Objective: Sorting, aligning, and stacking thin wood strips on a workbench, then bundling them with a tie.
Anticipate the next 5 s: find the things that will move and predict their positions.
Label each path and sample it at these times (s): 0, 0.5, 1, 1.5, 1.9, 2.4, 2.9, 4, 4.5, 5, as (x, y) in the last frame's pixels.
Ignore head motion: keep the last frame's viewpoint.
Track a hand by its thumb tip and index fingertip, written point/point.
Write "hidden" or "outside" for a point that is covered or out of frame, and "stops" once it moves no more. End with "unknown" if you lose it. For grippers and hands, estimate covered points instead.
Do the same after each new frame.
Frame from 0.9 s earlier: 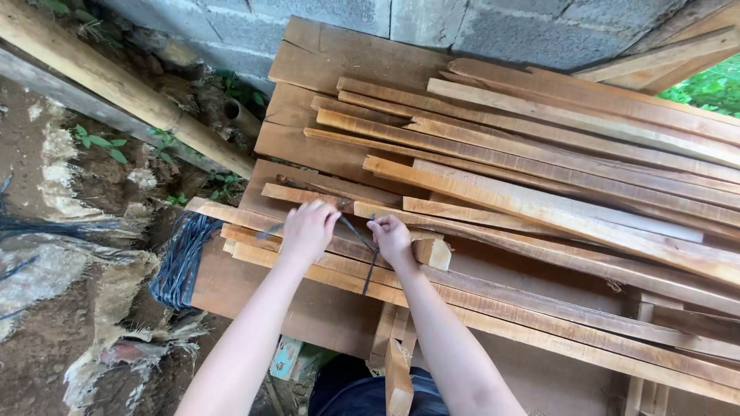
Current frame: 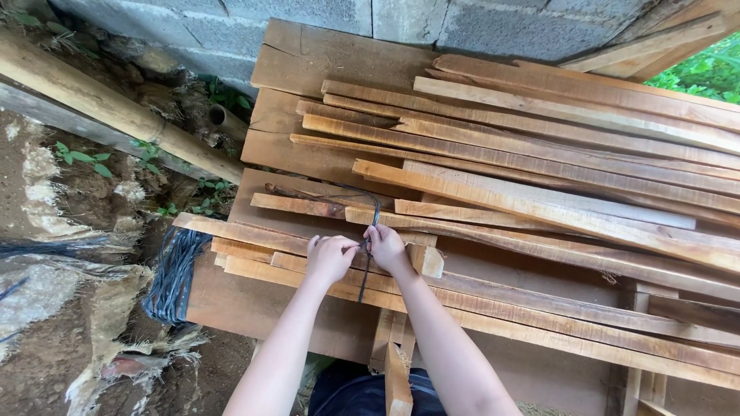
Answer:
left hand: (356, 251)/(358, 247) (361, 240)/(358, 240) (367, 238)/(364, 244) (367, 244)/(363, 244) (370, 242)/(360, 245) (377, 247)/(364, 251) (374, 248)/(367, 252) (362, 228)/(358, 231) (362, 226)/(356, 230) (386, 278)/(355, 249)
right hand: (373, 228)/(365, 240) (370, 229)/(365, 242) (369, 228)/(363, 241) (371, 230)/(364, 240) (374, 252)/(370, 240) (377, 249)/(372, 248) (371, 257)/(372, 260) (376, 273)/(383, 278) (370, 257)/(380, 251) (365, 246)/(364, 249)

